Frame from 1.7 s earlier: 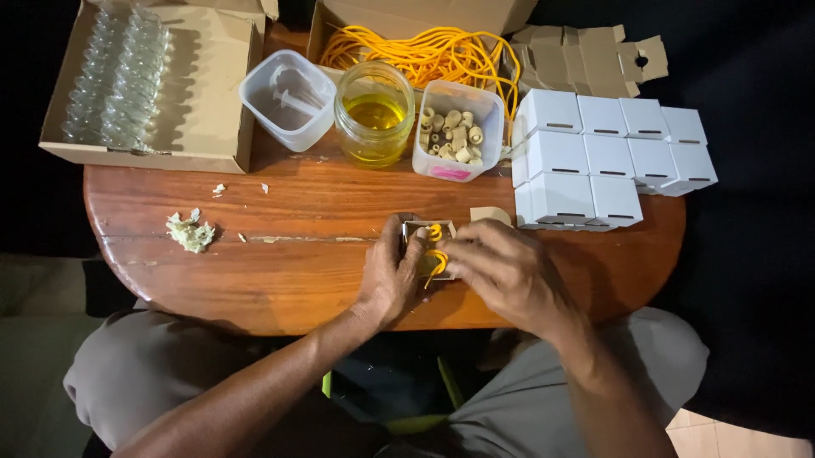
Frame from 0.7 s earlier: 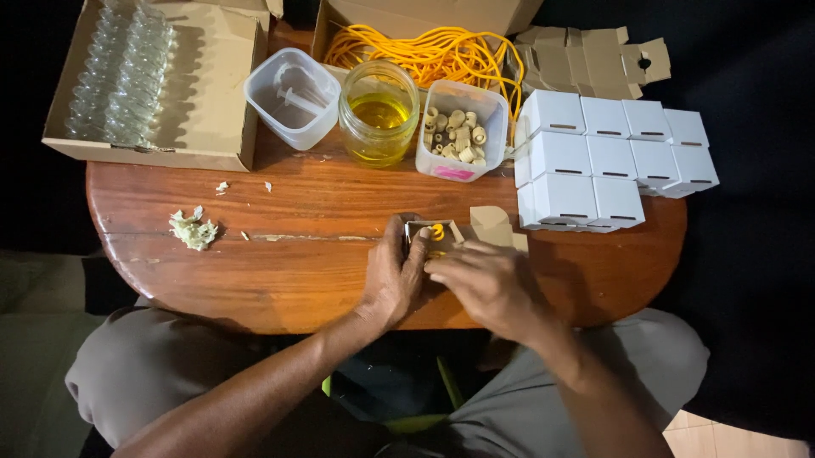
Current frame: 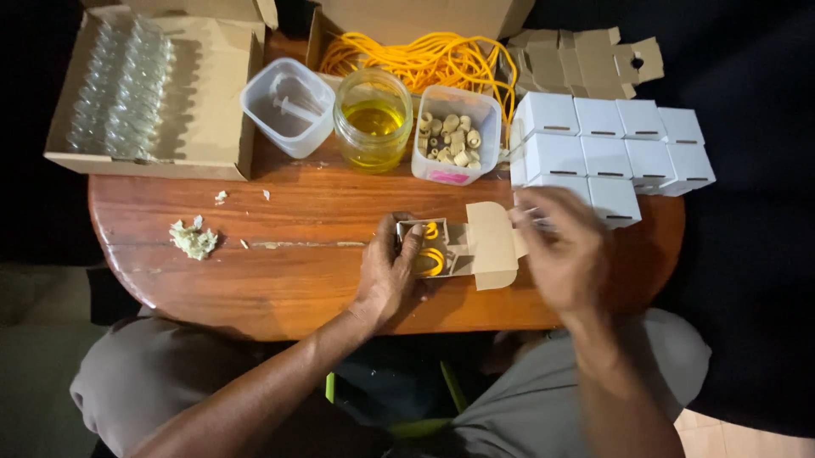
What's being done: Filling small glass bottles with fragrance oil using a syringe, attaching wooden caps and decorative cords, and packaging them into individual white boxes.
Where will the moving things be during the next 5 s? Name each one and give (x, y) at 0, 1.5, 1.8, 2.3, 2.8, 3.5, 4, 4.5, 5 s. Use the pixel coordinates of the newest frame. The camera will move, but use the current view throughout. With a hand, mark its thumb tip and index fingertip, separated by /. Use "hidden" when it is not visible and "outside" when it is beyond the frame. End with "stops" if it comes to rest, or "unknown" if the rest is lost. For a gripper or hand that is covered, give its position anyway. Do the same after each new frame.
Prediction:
left hand: (416, 225)/(415, 220) (423, 230)/(421, 224) (424, 229)/(423, 221) (426, 230)/(426, 219) (428, 231)/(426, 217) (420, 227)/(434, 207) (412, 224)/(443, 229) stops
right hand: (512, 216)/(508, 197) (440, 299)/(456, 219) (438, 296)/(455, 218) (439, 292)/(459, 217) (430, 287)/(449, 222) (424, 288)/(447, 219) (422, 296)/(434, 244) (421, 296)/(429, 242) (420, 292)/(424, 242)

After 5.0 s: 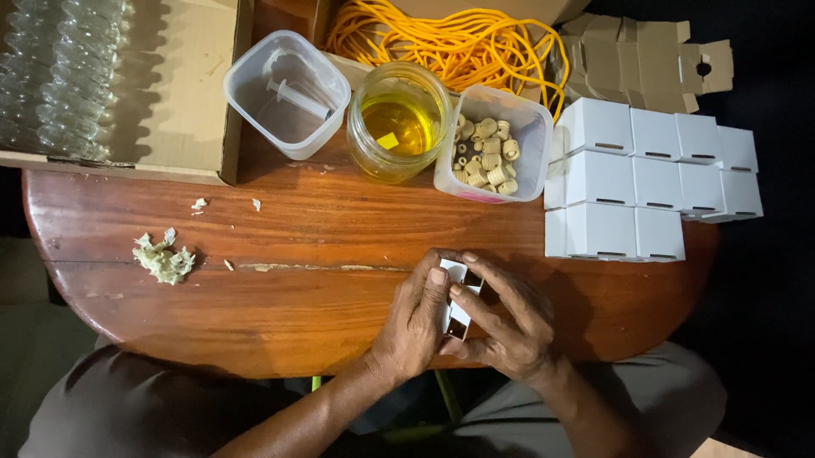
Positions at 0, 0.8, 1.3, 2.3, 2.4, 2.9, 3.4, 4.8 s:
small white cardboard box: (460, 298) (460, 295) (458, 294) (472, 275) (464, 268) (454, 286) (440, 276) (451, 282)
left hand: (439, 267)/(471, 265) (467, 276)/(457, 251) (443, 239)/(449, 239) (474, 292)/(459, 263) (468, 277)/(449, 261) (428, 236)/(443, 293) (409, 238)/(435, 247) (443, 251)/(431, 277)
right hand: (446, 351)/(453, 288) (427, 316)/(462, 259) (448, 338)/(462, 263) (481, 277)/(467, 266) (477, 272)/(463, 253) (435, 331)/(449, 241) (456, 282)/(450, 273) (482, 279)/(459, 236)

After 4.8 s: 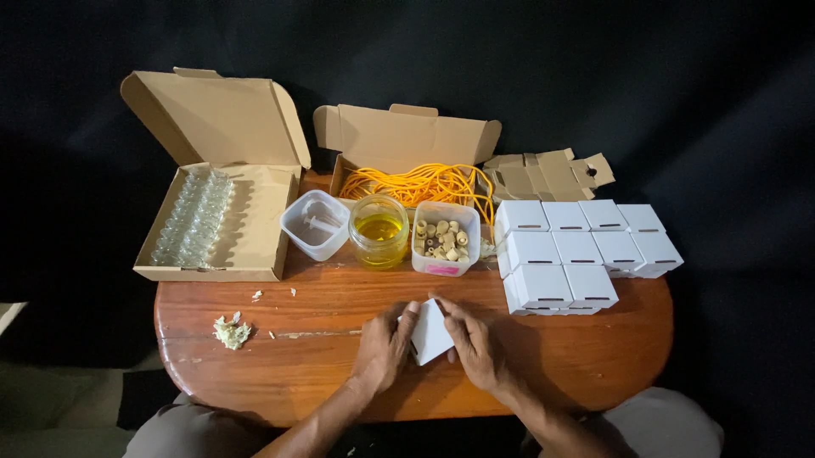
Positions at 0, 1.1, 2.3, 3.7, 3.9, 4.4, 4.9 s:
left hand: (417, 304)/(416, 331) (424, 313)/(419, 316) (415, 305)/(431, 323) (423, 302)/(430, 323) (431, 310)/(436, 335) (419, 297)/(433, 344) (431, 316)/(435, 292)
right hand: (449, 323)/(436, 301) (440, 329)/(431, 320) (452, 325)/(435, 312) (446, 323)/(436, 300) (434, 337)/(431, 302) (438, 325)/(437, 303) (435, 323)/(432, 289)

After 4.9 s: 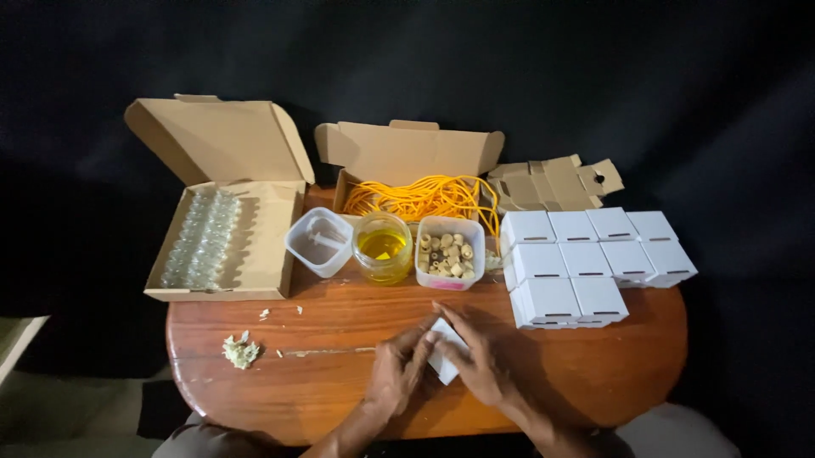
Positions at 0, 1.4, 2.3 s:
left hand: (434, 336)/(439, 310) (445, 339)/(438, 315) (444, 340)/(432, 326)
right hand: (439, 341)/(436, 305) (454, 325)/(441, 304) (453, 328)/(440, 313)

